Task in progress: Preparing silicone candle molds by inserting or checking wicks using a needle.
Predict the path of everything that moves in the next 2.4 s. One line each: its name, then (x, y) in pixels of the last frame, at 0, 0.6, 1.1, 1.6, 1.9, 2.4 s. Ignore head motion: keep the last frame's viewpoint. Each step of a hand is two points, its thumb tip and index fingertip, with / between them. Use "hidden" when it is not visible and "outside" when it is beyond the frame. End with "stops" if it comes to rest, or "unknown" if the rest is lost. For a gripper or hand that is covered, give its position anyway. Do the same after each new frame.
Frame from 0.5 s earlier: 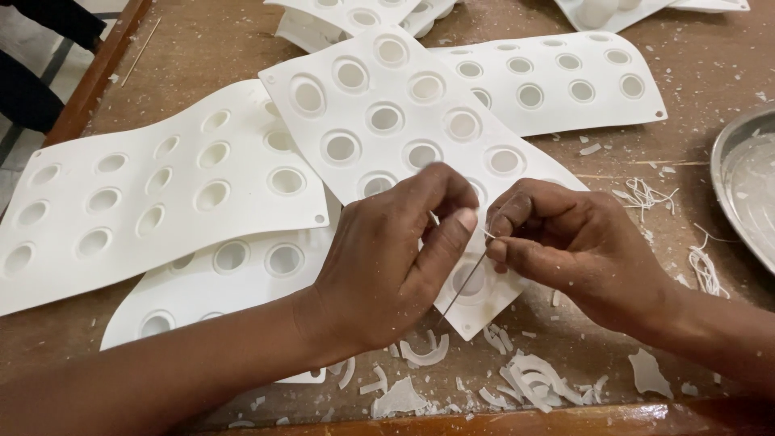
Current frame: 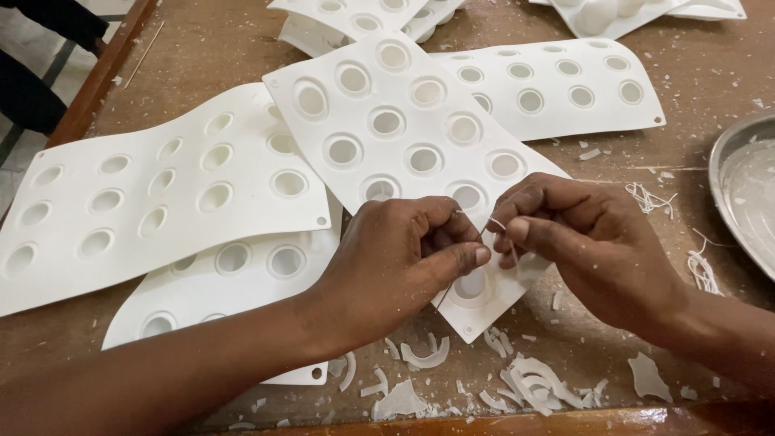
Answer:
thin metal needle: (463, 266) (489, 239) (487, 241) (473, 200) (450, 222) (473, 237)
short white wick: (506, 235) (502, 226) (505, 217) (506, 210) (491, 234) (509, 256)
left hand: (481, 252)/(472, 256) (485, 258)/(479, 260) (480, 252)/(484, 253) (399, 301)/(344, 331) (399, 227)/(390, 245) (389, 224)/(395, 180)
right hand: (518, 235)/(501, 232) (514, 229)/(510, 221) (495, 250)/(499, 238) (533, 201)/(526, 192) (514, 229)/(489, 209) (533, 262)/(514, 229)

